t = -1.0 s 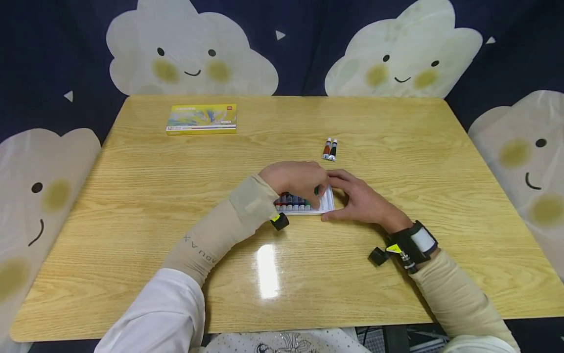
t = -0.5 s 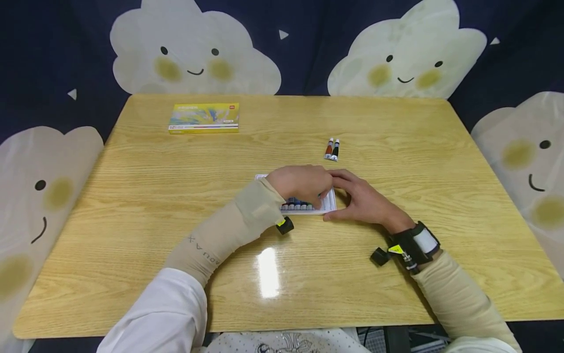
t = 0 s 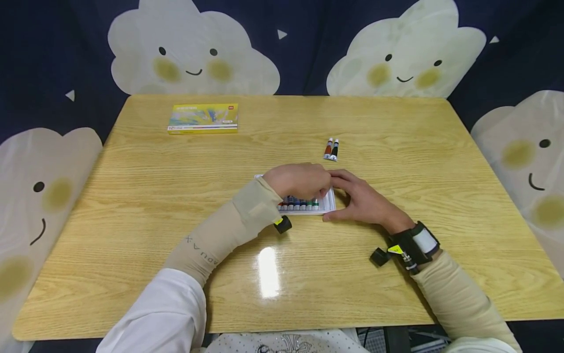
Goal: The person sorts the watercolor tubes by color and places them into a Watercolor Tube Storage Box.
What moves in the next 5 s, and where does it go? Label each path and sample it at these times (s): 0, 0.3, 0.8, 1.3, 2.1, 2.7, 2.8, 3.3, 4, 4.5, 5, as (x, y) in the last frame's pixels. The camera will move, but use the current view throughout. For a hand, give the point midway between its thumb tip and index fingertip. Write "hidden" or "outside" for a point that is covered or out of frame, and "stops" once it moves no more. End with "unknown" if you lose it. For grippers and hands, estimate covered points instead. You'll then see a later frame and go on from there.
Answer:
left hand: (321, 196) (322, 196) (318, 204) (319, 204) (321, 198) (326, 196) (328, 193) (339, 169) (332, 150) stops

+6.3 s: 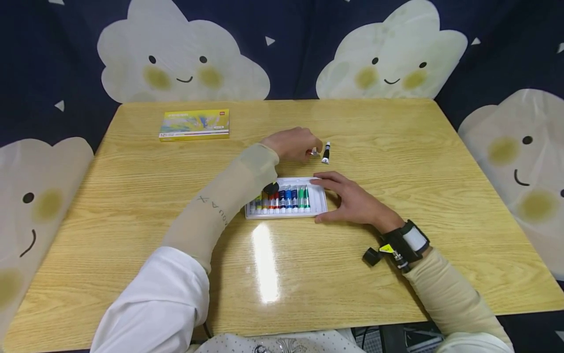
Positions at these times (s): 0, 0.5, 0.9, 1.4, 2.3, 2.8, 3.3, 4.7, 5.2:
reddish-brown paint tube: (313, 152) (314, 149) (318, 150) (320, 153) (317, 168) (316, 183) (315, 193) (312, 197) (312, 198)
left hand: (317, 155) (319, 153) (324, 154) (325, 155) (326, 166) (324, 179) (323, 187) (320, 192) (318, 194)

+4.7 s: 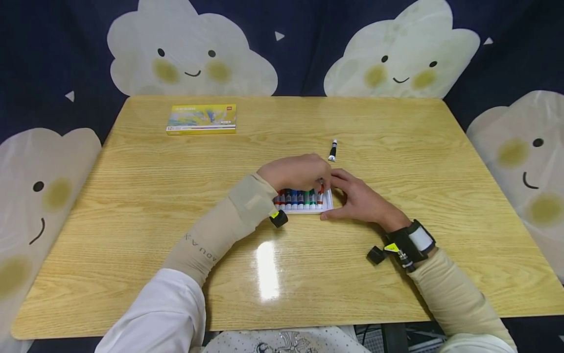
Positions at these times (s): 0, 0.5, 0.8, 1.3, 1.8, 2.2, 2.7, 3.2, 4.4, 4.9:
left hand: (326, 190) (325, 191) (325, 192) (324, 192) (322, 193) (322, 194) (327, 190) (329, 174) (336, 155) (338, 155)

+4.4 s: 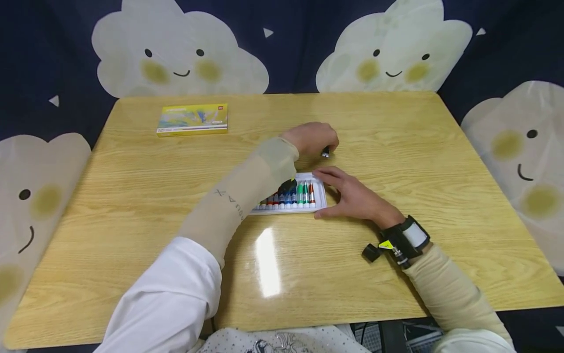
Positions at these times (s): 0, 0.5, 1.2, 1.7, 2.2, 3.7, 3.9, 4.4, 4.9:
black paint tube: (326, 150) (328, 151) (326, 152) (319, 147) (321, 148) (324, 170) (325, 175) (321, 185) (321, 185)
left hand: (329, 152) (331, 153) (331, 157) (326, 152) (328, 154) (336, 171) (335, 175) (331, 178) (325, 180)

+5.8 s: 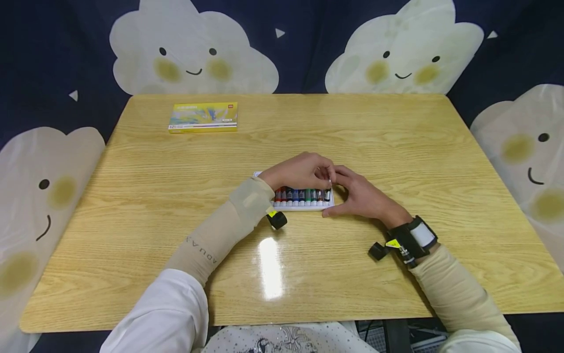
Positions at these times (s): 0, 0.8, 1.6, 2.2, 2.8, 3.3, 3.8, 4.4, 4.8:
left hand: (334, 184) (333, 182) (331, 187) (327, 189) (334, 186) (303, 178) (285, 197) (286, 204) (288, 205)

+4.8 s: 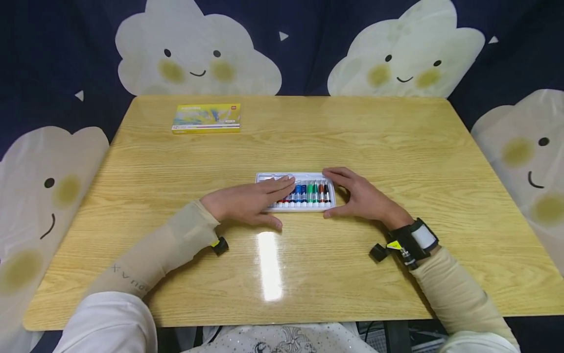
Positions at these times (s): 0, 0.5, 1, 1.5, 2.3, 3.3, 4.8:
yellow watercolor box sleeve: (206, 118) (206, 118) (206, 118) (206, 117) (207, 119) (210, 120) (230, 152)
left hand: (290, 206) (281, 191) (246, 164) (215, 114) (218, 119) (221, 120) (239, 152)

